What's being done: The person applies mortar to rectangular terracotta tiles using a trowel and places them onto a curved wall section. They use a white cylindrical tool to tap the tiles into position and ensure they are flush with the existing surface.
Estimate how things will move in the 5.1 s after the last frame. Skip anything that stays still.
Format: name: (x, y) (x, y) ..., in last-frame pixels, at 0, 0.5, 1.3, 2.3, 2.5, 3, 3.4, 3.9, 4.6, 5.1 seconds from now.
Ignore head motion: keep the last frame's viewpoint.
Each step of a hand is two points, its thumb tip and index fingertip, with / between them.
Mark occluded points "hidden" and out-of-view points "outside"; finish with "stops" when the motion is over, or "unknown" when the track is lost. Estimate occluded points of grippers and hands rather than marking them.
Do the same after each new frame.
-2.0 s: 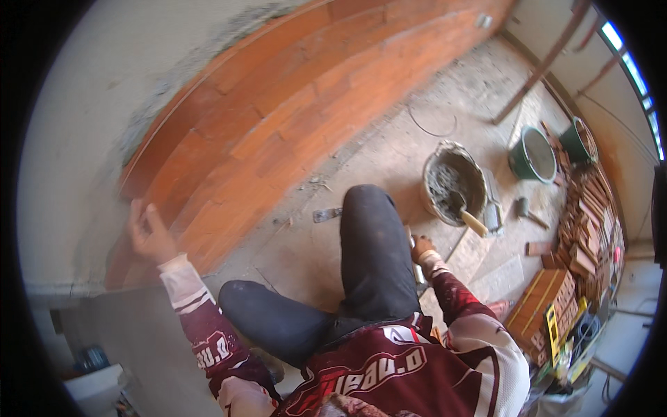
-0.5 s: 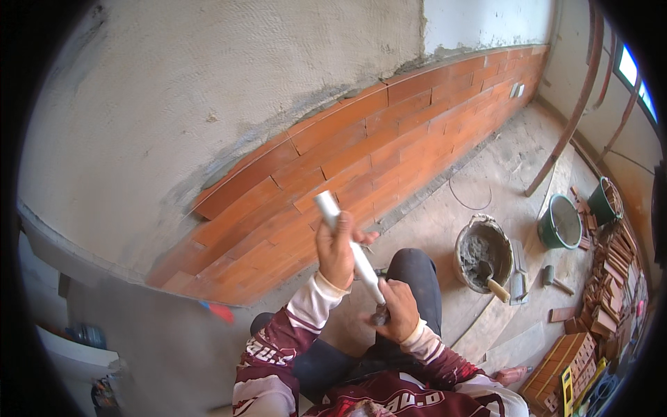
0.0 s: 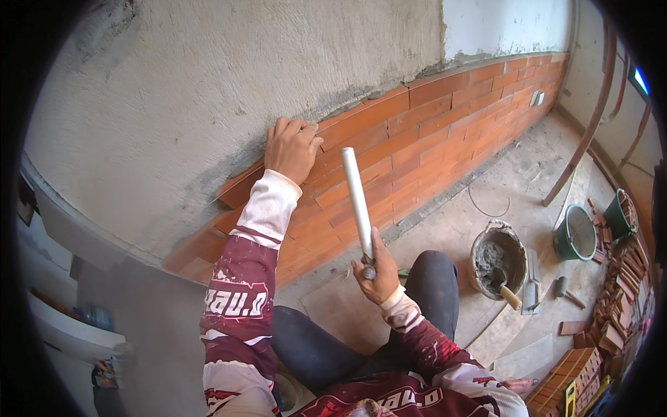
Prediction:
white-handled hammer: (360, 213) (344, 207) (424, 228) (455, 326) stops
left hand: (319, 140)/(316, 129) (318, 135)/(314, 130) (308, 137)/(306, 123) (326, 315)/(322, 310) (338, 337)/(343, 325) (341, 315)/(344, 304) (355, 302)/(360, 291) (347, 310)/(345, 296) (316, 337)/(318, 333) (413, 278)/(407, 277)
right hand: (356, 264)/(375, 229) (338, 256)/(359, 224) (416, 281)/(438, 251) (436, 390)/(445, 377) (393, 412)/(398, 404) outside outside (430, 386)/(437, 382) outside outside

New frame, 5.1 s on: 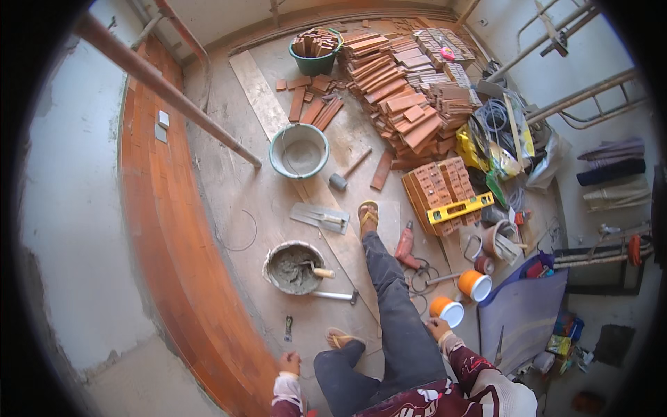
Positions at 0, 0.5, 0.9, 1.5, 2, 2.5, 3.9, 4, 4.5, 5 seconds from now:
rectangular terracotta tile: (327, 113) (327, 113) (327, 113) (351, 123) (308, 271) (340, 401) outside stops
left hand: (296, 355)/(295, 352) (415, 218)/(398, 205) (413, 182)/(396, 177) (413, 192)/(398, 191) (330, 302)/(329, 290) (348, 410)/(350, 401) outside outside outside outside
right hand: (425, 322)/(425, 320) (368, 165)/(369, 160) (328, 122)/(321, 116) (352, 128)/(351, 117) (308, 247)/(302, 251) (327, 383)/(329, 381) outside outside outside outside

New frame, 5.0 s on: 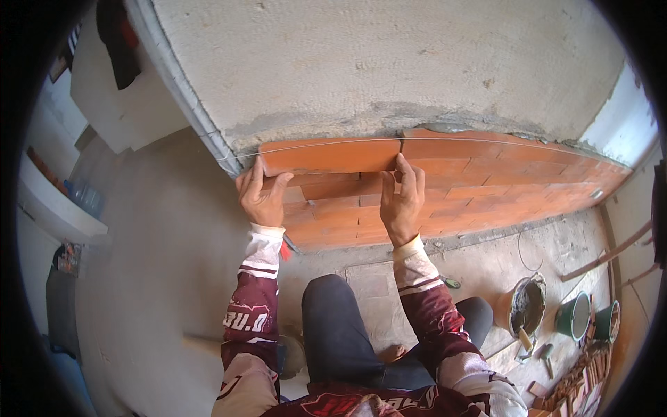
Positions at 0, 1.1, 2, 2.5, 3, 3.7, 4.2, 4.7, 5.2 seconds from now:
rectangular terracotta tile: (329, 155) (332, 147) (331, 143) (332, 143) (331, 144) (327, 144) (319, 142) (309, 142) (308, 141)
left hand: (287, 176)/(262, 156) (281, 170)/(267, 153) (280, 169)/(268, 153) (279, 169)/(269, 152) (277, 171)/(267, 152) (273, 168)/(264, 152) (268, 167)/(259, 151) (264, 166)/(255, 151) (262, 166)/(254, 150)
right hand: (386, 172)/(399, 153) (388, 161)/(400, 156) (402, 171)/(406, 167) (416, 254)/(420, 249) (399, 277)/(402, 268) (390, 289)/(392, 278) stops

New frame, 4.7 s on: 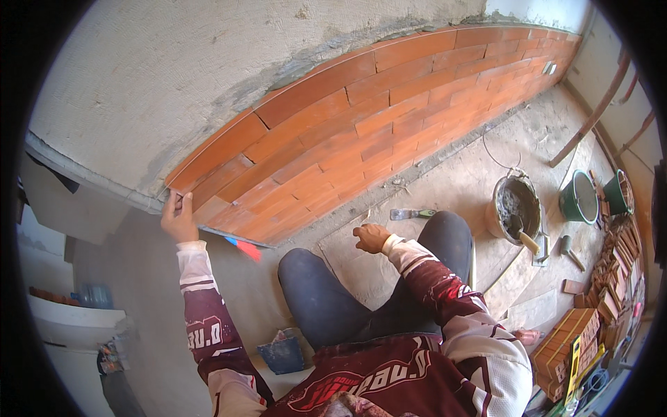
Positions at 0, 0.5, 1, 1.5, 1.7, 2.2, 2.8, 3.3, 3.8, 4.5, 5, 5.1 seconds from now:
rectangular terracotta tile: (214, 154) (213, 153) (213, 153) (211, 153) (213, 154) (199, 165) (202, 160) (197, 161) (201, 159) (222, 196) (313, 214) (318, 212)
left hand: (187, 194)/(176, 186) (186, 195)/(175, 186) (186, 195)/(174, 185) (185, 196)/(173, 186) (187, 195)/(175, 185) (175, 185)/(174, 190) (168, 188)/(169, 185) (162, 190)/(164, 182) (162, 190)/(165, 182) (187, 228)/(194, 225) (273, 224)/(278, 227) (277, 223)/(282, 225)
right hand: (359, 245)/(360, 236) (358, 244)/(359, 235) (359, 243)/(361, 235) (358, 243)/(359, 234) (358, 243)/(359, 234) (354, 241)/(354, 233) (357, 235)/(356, 229) (357, 233)/(356, 228) (358, 230)/(358, 226) (347, 231)/(351, 223) (349, 202)/(342, 212) (349, 202)/(346, 210)

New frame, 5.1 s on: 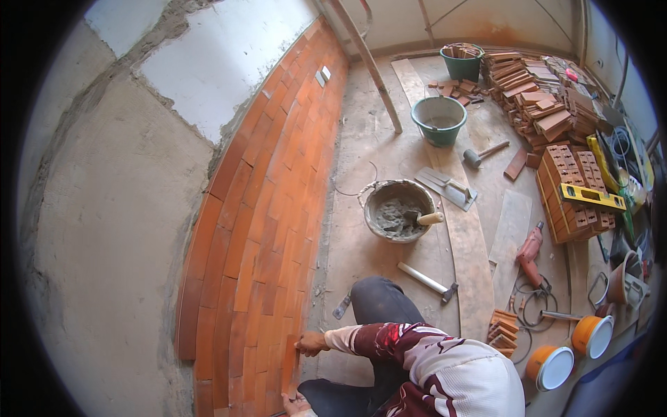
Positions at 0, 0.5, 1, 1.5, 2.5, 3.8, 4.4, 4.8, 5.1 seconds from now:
rectangular terracotta tile: (290, 366) (293, 354) (300, 345) (299, 344) (304, 348) (347, 333) (353, 330) (347, 305) (342, 328)
left hand: (280, 392)/(285, 391) (287, 383)/(289, 381) (295, 374)/(296, 371) (297, 373)/(297, 371) (305, 376)/(308, 373) unknown
right hand: (293, 346)/(298, 352) (289, 336)/(293, 331) (293, 328)/(300, 318) (294, 327)/(299, 318) (296, 330)/(299, 323) (346, 322)/(346, 318) (368, 322)/(363, 314) (364, 305)/(365, 303) (347, 318)/(349, 313)

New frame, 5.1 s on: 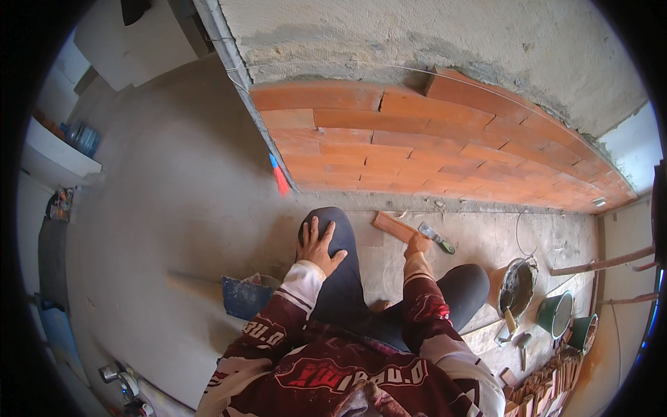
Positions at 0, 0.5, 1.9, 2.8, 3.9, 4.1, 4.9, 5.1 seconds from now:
left hand: (342, 253)/(331, 222) (340, 219)/(322, 207) (398, 329)/(383, 310) (500, 280)/(487, 273) (571, 343)/(566, 337) (559, 334)/(554, 330) (588, 315)/(587, 312) (591, 312)/(588, 307)
right hand: (412, 237)/(416, 237) (453, 222)/(464, 211) (334, 391)/(313, 386) (431, 408)/(404, 410) outside outside (580, 318)/(577, 320) (597, 287)/(594, 289)

